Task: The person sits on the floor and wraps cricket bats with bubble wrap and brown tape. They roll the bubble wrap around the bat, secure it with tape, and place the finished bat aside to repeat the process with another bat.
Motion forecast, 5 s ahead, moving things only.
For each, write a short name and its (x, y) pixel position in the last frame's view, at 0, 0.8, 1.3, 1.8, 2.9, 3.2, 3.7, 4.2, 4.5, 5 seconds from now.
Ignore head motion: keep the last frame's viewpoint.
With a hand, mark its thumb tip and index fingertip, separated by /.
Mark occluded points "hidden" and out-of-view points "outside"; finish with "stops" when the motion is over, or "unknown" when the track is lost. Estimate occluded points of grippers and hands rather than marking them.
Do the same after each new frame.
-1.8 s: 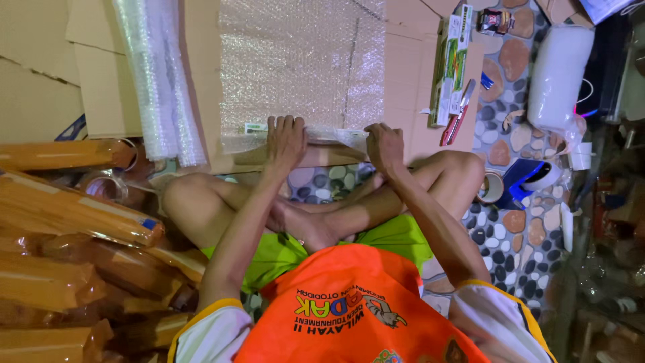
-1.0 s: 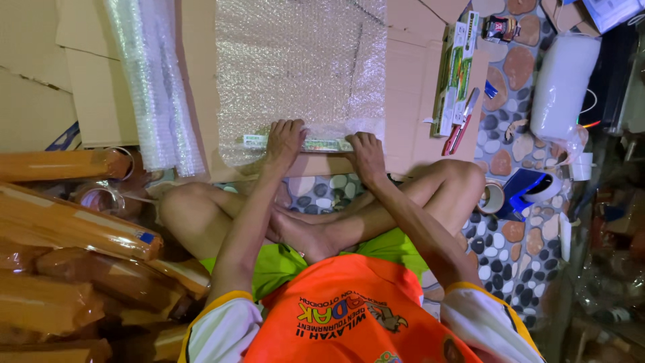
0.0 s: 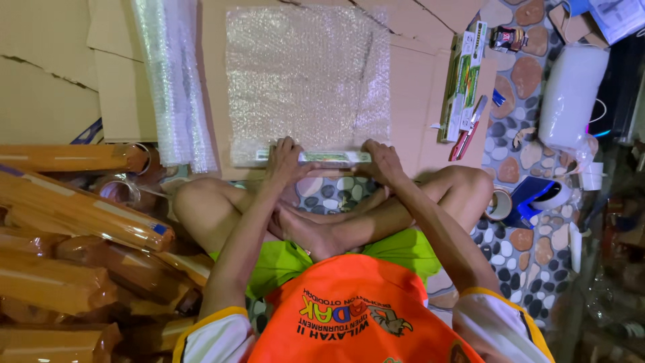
bubble wrap sheet: (307, 87) (301, 74) (301, 68) (305, 59) (335, 169) (343, 192) (355, 182) (376, 183) (359, 197) (368, 142)
left hand: (317, 167)/(300, 155) (320, 126)/(305, 105) (317, 71)/(295, 46) (317, 81)/(303, 49) (323, 197)/(323, 171) (349, 208)/(348, 188) (363, 194)/(357, 173) (387, 201)/(372, 168) (365, 227)/(368, 200) (375, 129)/(380, 113)
right hand: (353, 171)/(363, 152) (314, 104)/(327, 86) (309, 119)/(325, 78) (323, 73)/(332, 50) (418, 122)/(422, 132) (555, 208)/(574, 214) (524, 235)/(520, 237) (379, 184)/(396, 188) (348, 212)/(362, 177) (346, 184)/(356, 134)

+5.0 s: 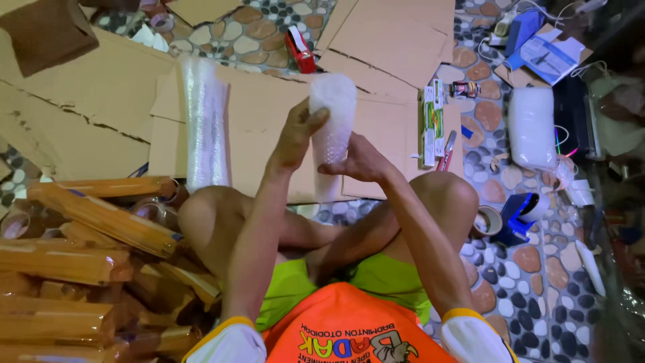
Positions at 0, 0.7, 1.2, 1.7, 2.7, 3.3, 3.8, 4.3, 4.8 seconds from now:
bubble wrap sheet: (331, 131) (312, 122) (316, 114) (318, 124) (314, 127) (310, 124) (318, 125) (316, 128) (303, 142)
blue tape dispenser: (520, 217) (520, 217) (520, 217) (520, 217) (507, 163) (359, 122) stops
left hand: (327, 111)/(333, 105) (308, 121)/(311, 102) (322, 120)/(323, 107) (322, 119)/(310, 118) (311, 118)/(297, 109) (311, 120)/(304, 127) (320, 119)/(310, 135) (326, 125)/(318, 140) (301, 137)/(297, 130)
right hand: (320, 168)/(327, 135) (316, 126)/(317, 123) (330, 122)/(323, 114) (328, 149)/(333, 114) (493, 193)/(520, 191) (372, 137)/(375, 140) (375, 149)/(385, 156) (319, 120)/(338, 136) (312, 130)/(308, 123)

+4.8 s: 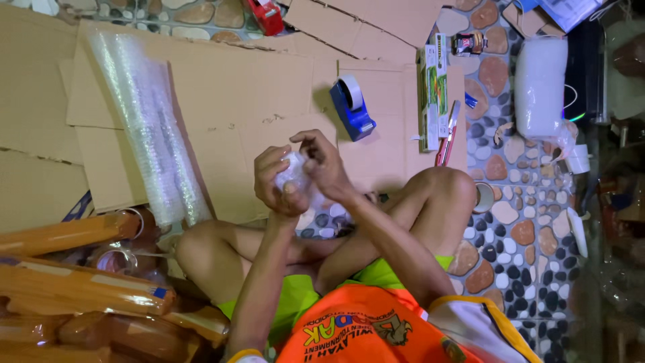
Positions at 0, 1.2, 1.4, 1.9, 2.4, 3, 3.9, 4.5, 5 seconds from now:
bubble wrap sheet: (298, 175) (309, 166) (303, 171) (262, 199) (312, 178) (295, 167) (298, 160) (292, 170) (289, 172)
left hand: (298, 181)/(289, 164) (312, 187)/(294, 144) (301, 180)/(300, 143) (140, 209)/(129, 195) (310, 196)/(305, 169) (288, 185)/(286, 156) (283, 166)/(292, 161) (296, 173)/(285, 171) (283, 182)/(290, 179)
right hand: (307, 160)/(296, 135) (298, 173)/(334, 146) (295, 177)/(293, 159) (316, 242)/(301, 215) (303, 199)/(317, 193) (296, 178)/(316, 164) (307, 169)/(312, 145) (305, 181)/(313, 181) (301, 179)/(305, 168)

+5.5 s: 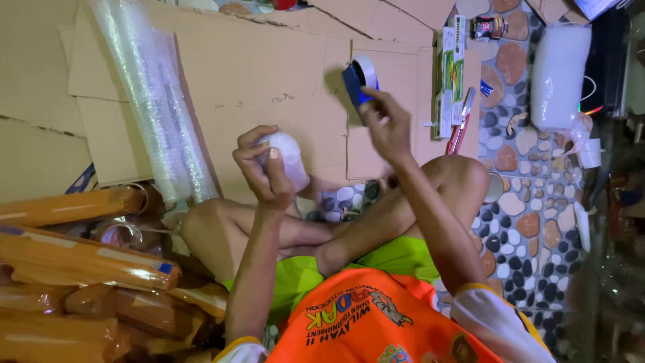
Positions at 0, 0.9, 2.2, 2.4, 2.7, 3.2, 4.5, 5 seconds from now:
bubble wrap sheet: (285, 161) (309, 155) (302, 160) (304, 153) (292, 146) (309, 153) (308, 150) (276, 133)
brown tape roll: (494, 187) (494, 187) (503, 166) (415, 158) (331, 174) (341, 181) (342, 176) (321, 161)
left hand: (273, 150)/(267, 152) (306, 162)/(287, 163) (278, 134)/(276, 119) (310, 141)/(303, 116) (315, 156)/(313, 143) (330, 156)/(325, 152) (332, 156)/(326, 148) (292, 142)/(297, 132)
right hand: (364, 108)/(362, 88) (322, 160)/(326, 157) (504, 182)/(506, 178) (427, 184)/(431, 168) (356, 193)/(348, 181) (369, 185)/(360, 159) (373, 179)/(370, 178) (356, 198)/(349, 197)

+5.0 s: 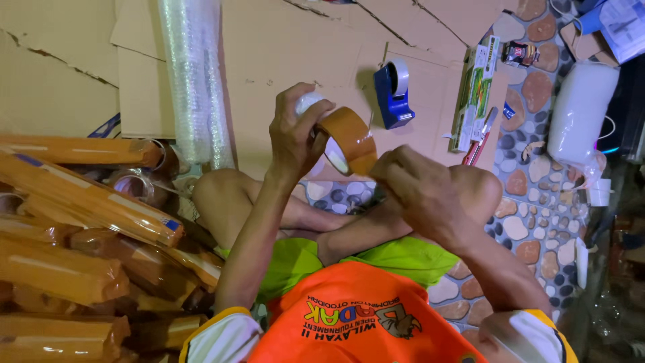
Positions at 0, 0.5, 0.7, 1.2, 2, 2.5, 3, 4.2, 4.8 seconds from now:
bubble wrap sheet: (309, 105) (306, 119) (334, 138) (310, 157) (282, 119) (264, 113) (263, 111) (307, 104) (295, 94)
brown tape roll: (346, 141) (332, 156) (348, 183) (356, 200) (299, 114) (342, 172) (326, 180) (320, 103) (344, 169)
left hand: (322, 117)/(329, 108) (330, 128)/(303, 100) (338, 154)/(336, 127) (355, 183)/(295, 128) (259, 97)/(269, 71) (194, 49)/(211, 57) (314, 159)/(314, 141) (266, 45)/(286, 54) (304, 83)/(270, 86)
right hand: (377, 178)/(370, 176) (376, 198)/(375, 188) (371, 190)/(367, 180) (327, 141)/(329, 132) (290, 122)/(304, 124) (324, 171)/(339, 181) (316, 176)/(330, 184) (321, 102)/(332, 106) (327, 161)/(349, 175)

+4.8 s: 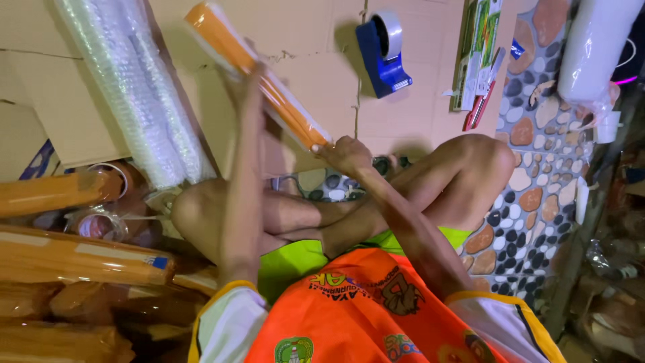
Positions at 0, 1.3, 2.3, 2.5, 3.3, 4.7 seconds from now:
bubble wrap sheet: (258, 79) (363, 117) (373, 122) stops
brown tape roll: (333, 153) (243, 150) (262, 148) (255, 158) (218, 126) (261, 116)
red-handled knife: (484, 90) (484, 90) (332, 152) (296, 161) (300, 161) (322, 67)
bubble-wrapped roll: (166, 96) (166, 96) (166, 96) (166, 96) (166, 96) (326, 124)
left hand: (267, 63)/(225, 67) (287, 139)/(256, 137) (277, 134)/(270, 130) (283, 140)/(278, 136) (251, 118)/(243, 116) (316, 154)/(311, 118)
right hand: (312, 150)/(339, 156) (375, 98)/(378, 132) (356, 173)/(349, 144) (302, 176)/(293, 150) (323, 185)/(311, 158) (329, 170)/(332, 129)

